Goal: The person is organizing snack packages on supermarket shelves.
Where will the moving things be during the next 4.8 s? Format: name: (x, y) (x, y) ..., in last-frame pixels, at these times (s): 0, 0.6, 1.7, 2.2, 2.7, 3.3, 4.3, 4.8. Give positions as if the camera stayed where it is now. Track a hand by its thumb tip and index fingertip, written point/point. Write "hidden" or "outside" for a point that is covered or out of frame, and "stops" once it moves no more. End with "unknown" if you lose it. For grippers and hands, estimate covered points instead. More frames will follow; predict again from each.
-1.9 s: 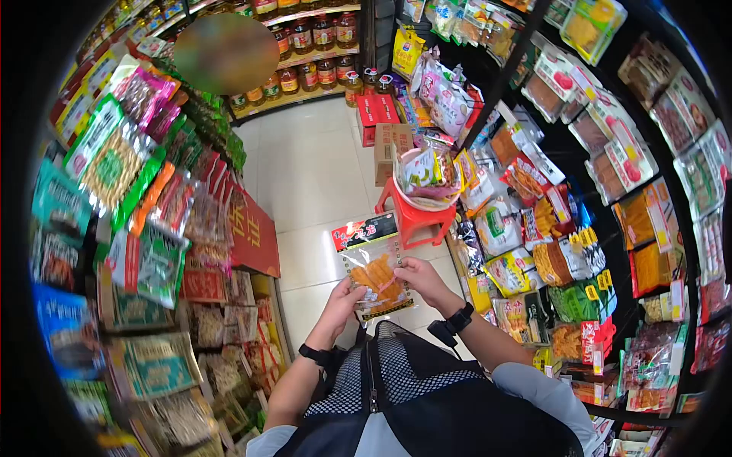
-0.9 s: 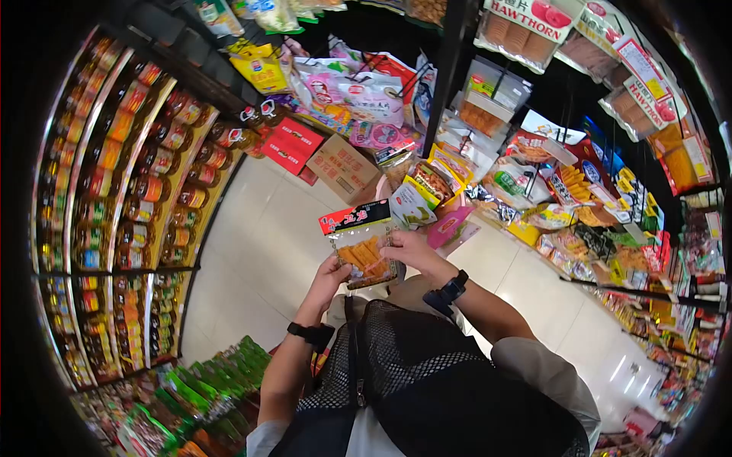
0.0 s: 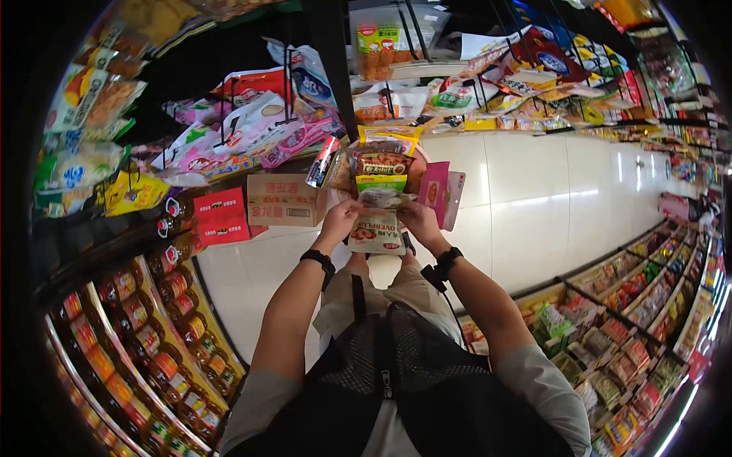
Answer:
red-brown preserved plum bag: (382, 167) (383, 167) (380, 162) (375, 212) (300, 208) (202, 222) (148, 263) (49, 264)
left hand: (356, 212)/(360, 205) (347, 175)/(348, 165) (354, 173)/(354, 165) (359, 248)/(356, 218) (255, 258)/(254, 225) (166, 261)/(165, 236) (140, 325)/(134, 304) unknown
right hand: (400, 215)/(399, 207) (410, 179)/(412, 176) (428, 163)/(427, 157) (419, 189)/(409, 168) (312, 233)/(305, 215) (182, 257)/(175, 239) (151, 314)/(144, 296) unknown

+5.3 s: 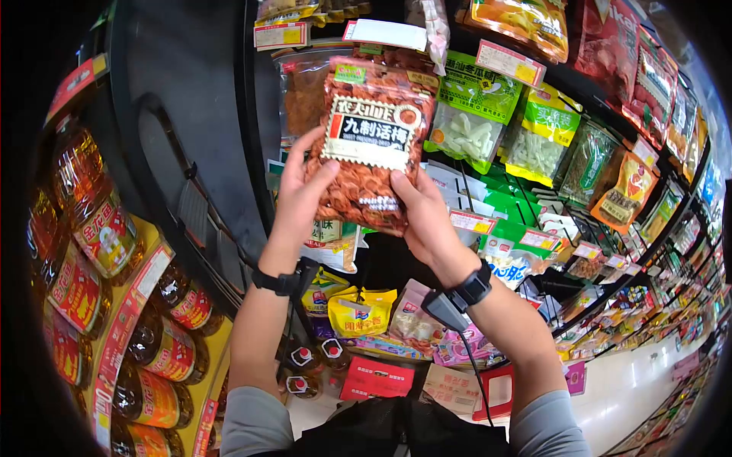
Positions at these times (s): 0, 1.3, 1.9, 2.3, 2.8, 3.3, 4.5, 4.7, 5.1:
red-brown preserved plum bag: (372, 146) (362, 120) (348, 118) (358, 116) (379, 109) (386, 105) (374, 109) stops
left hand: (336, 163)/(325, 132) (325, 119)/(325, 90) (313, 94)/(318, 77) (324, 101)/(328, 84) (347, 126)/(340, 100) (354, 130)/(340, 105) (412, 261)/(408, 252) (426, 236)/(412, 218) (430, 222)/(430, 216)
right hand: (395, 172)/(387, 158) (387, 134)/(375, 127) (372, 126)/(359, 121) (382, 124)/(368, 121) (394, 134)/(393, 136) (403, 134)/(406, 134) (469, 279)/(469, 269) (466, 265)/(478, 249) (466, 247)/(480, 231)

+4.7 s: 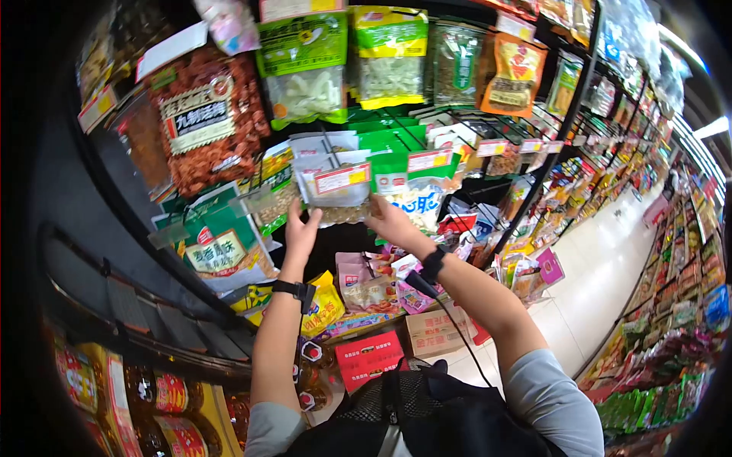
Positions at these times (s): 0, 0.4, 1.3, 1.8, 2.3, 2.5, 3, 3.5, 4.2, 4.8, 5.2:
white seed pouch with clear window: (335, 190) (333, 194) (356, 260) (490, 316) (535, 316) (548, 304) (546, 271) (530, 285) stops
left hand: (317, 211)/(297, 200) (313, 196)/(312, 189) (340, 272)/(340, 260) (488, 316)/(487, 310) (539, 307)/(537, 306) (548, 295)/(547, 294) (542, 265)/(540, 262) (526, 279)/(526, 278) (530, 280)/(527, 279) (515, 255)/(509, 254) (515, 261)/(510, 264)
right hand: (368, 219)/(374, 197) (359, 202)/(369, 179) (395, 257)/(389, 251) (522, 311)/(517, 309) (558, 312)/(554, 309) (567, 302)/(564, 300) (563, 266)/(562, 264) (547, 277)/(548, 276) (550, 275)/(550, 276) (539, 245)/(537, 244) (528, 263)/(523, 259)

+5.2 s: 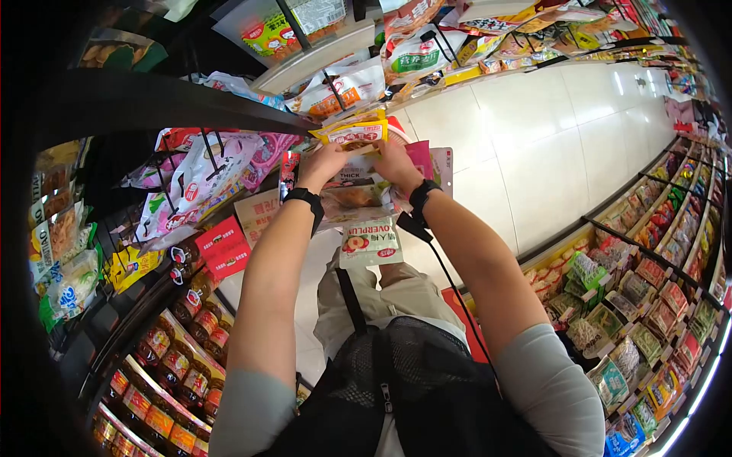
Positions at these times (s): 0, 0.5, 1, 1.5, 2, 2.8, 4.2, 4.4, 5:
yellow-edged brown snack pack: (353, 137) (355, 140) (356, 141) (355, 148) (351, 153) (363, 165) (352, 178) (355, 179) (366, 187)
white and green snack pouch: (357, 174) (357, 174) (362, 171) (368, 181) (370, 190) hidden hidden hidden hidden
left hand: (341, 156)/(339, 155) (340, 164)/(344, 156) (336, 166)/(340, 162) (341, 189)/(347, 182) (341, 193)/(348, 185) (346, 176)/(349, 164) (345, 209)/(355, 199) (346, 213)/(356, 203) (344, 216)/(356, 207)
right hand: (376, 161)/(373, 144) (381, 169)/(381, 156) (384, 168)/(383, 157) (381, 137)/(387, 124) (374, 148)/(373, 146) (385, 176)/(378, 168) (360, 150)/(360, 146) (362, 144)/(361, 144) (376, 135)/(368, 125)

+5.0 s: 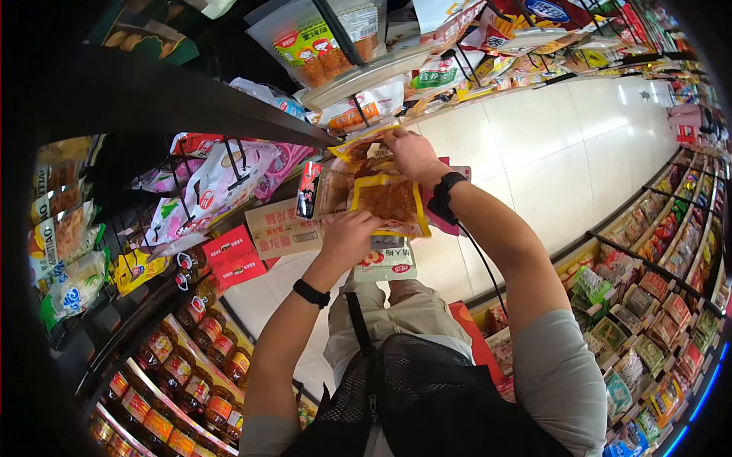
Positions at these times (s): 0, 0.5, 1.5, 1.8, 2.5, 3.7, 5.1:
cream and dark red meat snack pack: (375, 152) (373, 154) (435, 291) (459, 326) (539, 327) (679, 196) (702, 137)
yellow-edged brown snack pack: (388, 203) (382, 180) hidden hidden hidden hidden hidden
left hand: (366, 232)/(379, 223) (358, 182)/(360, 163) (414, 313)/(427, 295) (433, 338)/(444, 320) (511, 337)/(520, 326) (673, 198)/(672, 194) (700, 135)/(699, 134)
right hand: (398, 152)/(390, 142) (395, 154)/(385, 142) (470, 318)/(469, 282) (476, 342)/(481, 321) (555, 339)/(558, 324) (683, 202)/(685, 196) (705, 142)/(705, 139)

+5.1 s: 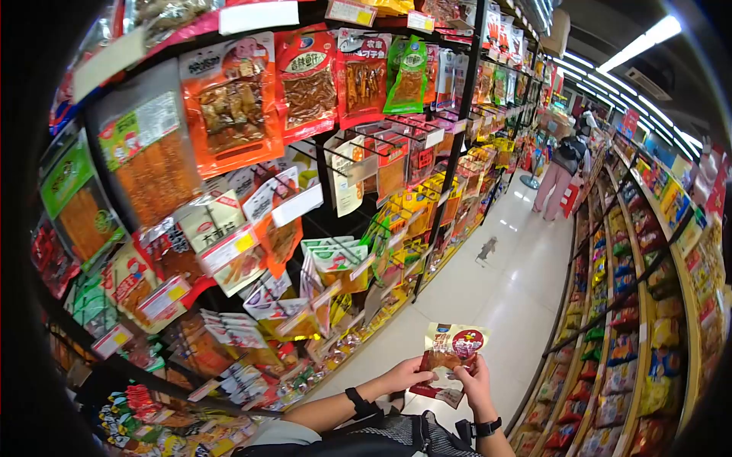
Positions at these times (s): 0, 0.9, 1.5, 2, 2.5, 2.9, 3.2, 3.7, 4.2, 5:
cream and dark red meat snack pack: (447, 364) (459, 245) (519, 229) (537, 209) (543, 183) (546, 169) (553, 153) (549, 143) (544, 125) (543, 103)
left hand: (431, 375)/(438, 367) (457, 260)/(455, 260) (516, 238)/(514, 236) (533, 214)/(533, 213) (541, 187)/(540, 187) (545, 173)/(543, 173) (552, 156)/(551, 157) (547, 147)/(547, 147) (543, 128)/(541, 127) (544, 105)/(542, 105)
right hand: (458, 369)/(461, 358) (466, 246)/(463, 237) (525, 229)/(524, 224) (543, 209)/(541, 205) (547, 184)/(547, 182) (550, 169)/(549, 167) (557, 153)/(555, 151) (552, 142)/(552, 141) (546, 126)/(545, 124) (545, 103)/(542, 102)

